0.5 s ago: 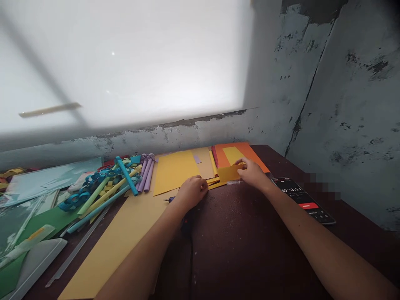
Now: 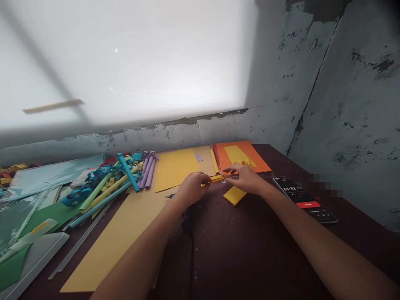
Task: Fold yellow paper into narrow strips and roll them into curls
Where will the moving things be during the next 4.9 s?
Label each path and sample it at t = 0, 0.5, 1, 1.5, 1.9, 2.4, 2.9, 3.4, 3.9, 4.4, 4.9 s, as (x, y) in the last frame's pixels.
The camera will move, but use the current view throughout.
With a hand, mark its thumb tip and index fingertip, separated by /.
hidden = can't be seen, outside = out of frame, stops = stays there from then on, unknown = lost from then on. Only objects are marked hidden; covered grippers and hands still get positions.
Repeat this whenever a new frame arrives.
left hand: (206, 185)/(212, 184) (215, 180)/(216, 182) (208, 179)/(210, 177) (203, 184)/(208, 182) (201, 182)/(206, 182) (208, 174)/(210, 172) (210, 175)/(211, 174) (212, 176)/(213, 176) (215, 175)/(213, 176) (214, 177)/(214, 178) (217, 180)/(215, 181)
right hand: (228, 179)/(223, 174) (218, 180)/(214, 181) (222, 174)/(219, 176) (226, 177)/(222, 177) (233, 174)/(228, 174) (230, 175)/(225, 176) (222, 174)/(220, 172) (225, 174)/(223, 174) (222, 172)/(221, 174) (224, 173)/(221, 168) (224, 169)/(221, 164)

